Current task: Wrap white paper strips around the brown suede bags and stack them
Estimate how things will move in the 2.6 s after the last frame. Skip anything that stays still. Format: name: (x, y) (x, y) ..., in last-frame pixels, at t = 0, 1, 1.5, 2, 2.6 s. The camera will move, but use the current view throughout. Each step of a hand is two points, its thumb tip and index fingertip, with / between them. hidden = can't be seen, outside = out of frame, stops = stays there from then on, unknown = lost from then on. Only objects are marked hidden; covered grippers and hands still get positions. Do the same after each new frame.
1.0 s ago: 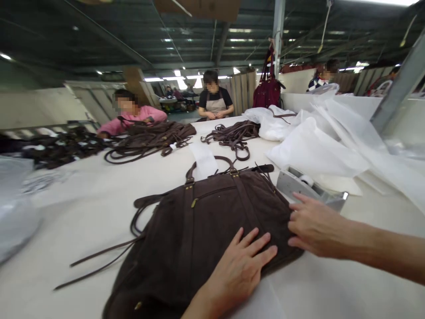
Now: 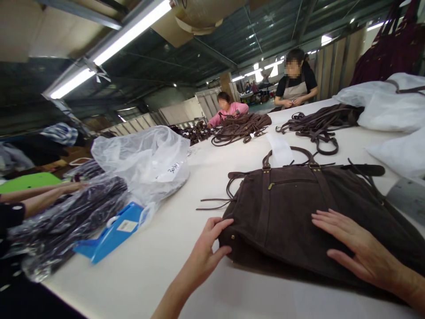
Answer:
brown suede bag: (309, 222) (309, 222) (302, 223) (286, 217) (298, 216)
left hand: (224, 250)/(234, 225) (242, 238)/(240, 243) (272, 251)/(274, 226) (260, 244)/(265, 228) (217, 215)/(217, 231)
right hand: (328, 252)/(316, 224) (328, 257)/(314, 236) (329, 259)/(315, 237) (238, 257)/(236, 259) (234, 265)/(230, 251)

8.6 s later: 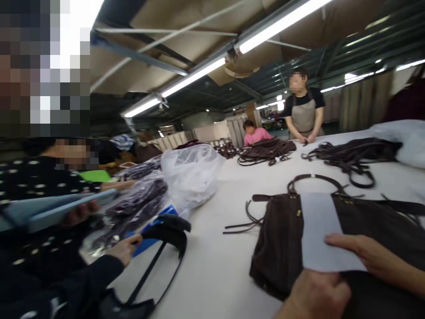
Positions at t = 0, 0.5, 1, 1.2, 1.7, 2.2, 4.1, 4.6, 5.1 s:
white paper strip: (324, 234) (325, 235) (327, 237) (329, 231) (333, 234) (338, 225) hidden (355, 241) (361, 242)

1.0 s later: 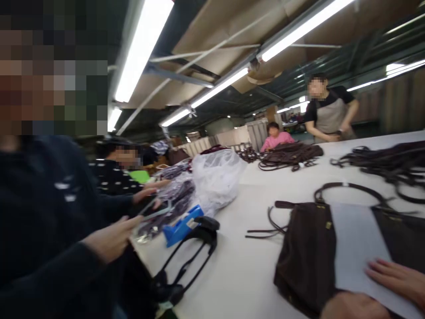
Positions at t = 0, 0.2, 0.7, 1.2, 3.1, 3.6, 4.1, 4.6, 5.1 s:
white paper strip: (360, 248) (363, 242) (367, 245) (374, 236) hidden (396, 256) (404, 257) (407, 258) (416, 273)
left hand: (351, 317)/(343, 302) (390, 316)/(392, 318) (386, 312)/(378, 317) (396, 313)/(393, 315) unknown
right hand: (390, 290)/(359, 269) (401, 291)/(365, 270) (389, 268)/(356, 259) (356, 268)/(340, 243) unknown

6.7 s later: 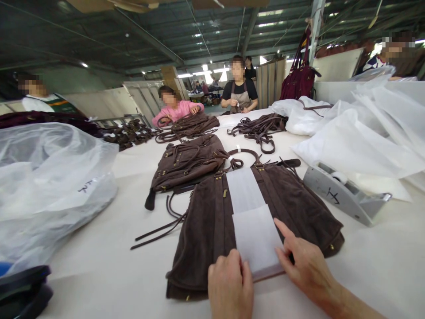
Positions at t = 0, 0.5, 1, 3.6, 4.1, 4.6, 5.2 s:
white paper strip: (254, 223) (253, 220) (251, 216) hidden (251, 215) (251, 212) (250, 209)
piece of clear tape: hidden hidden hidden (367, 193) (375, 265) (263, 209) (262, 210)
left hand: (240, 263)/(242, 273) (239, 258)/(241, 267) (243, 252)/(250, 233) unknown
right hand: (282, 249)/(279, 226) (279, 246)/(270, 244) (275, 240)/(274, 248) (370, 198)/(377, 195) (371, 254)/(380, 245) (264, 210)/(268, 203) (263, 212)/(261, 202)

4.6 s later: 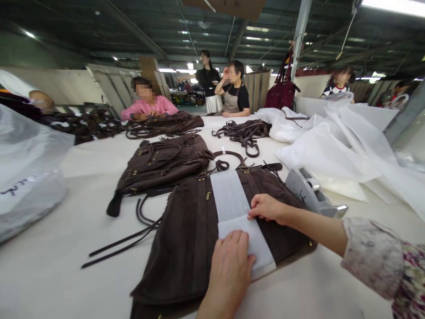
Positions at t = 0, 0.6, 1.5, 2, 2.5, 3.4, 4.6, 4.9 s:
white paper strip: (236, 218) (236, 214) (236, 210) (236, 209) (236, 209) (235, 223) stops
piece of clear tape: hidden hidden hidden (326, 183) (350, 241) (221, 223) (219, 212) (224, 218)
left hand: (251, 256)/(251, 248) (255, 253)/(254, 230) (243, 244)/(241, 219) unknown
right hand: (250, 215)/(253, 208) (248, 217)/(247, 207) (324, 171)/(323, 177) (323, 185)/(329, 192) (345, 235)/(348, 239) (223, 223)/(222, 226) (220, 205)/(223, 202) (261, 242)/(252, 239)

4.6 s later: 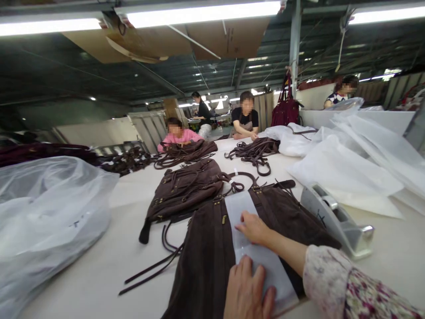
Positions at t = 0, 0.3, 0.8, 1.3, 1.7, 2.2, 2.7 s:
left hand: (269, 290)/(265, 275) (268, 286)/(264, 268) (268, 291)/(265, 266) (277, 296)/(269, 274) (278, 297)/(269, 275) outside/(264, 307) (185, 312)/(191, 306)
right hand: (238, 227)/(242, 223) (282, 267)/(272, 263) (269, 257)/(260, 235) (255, 258)/(242, 252) (250, 248)/(239, 245) (216, 291)/(210, 271) outside/(181, 315)

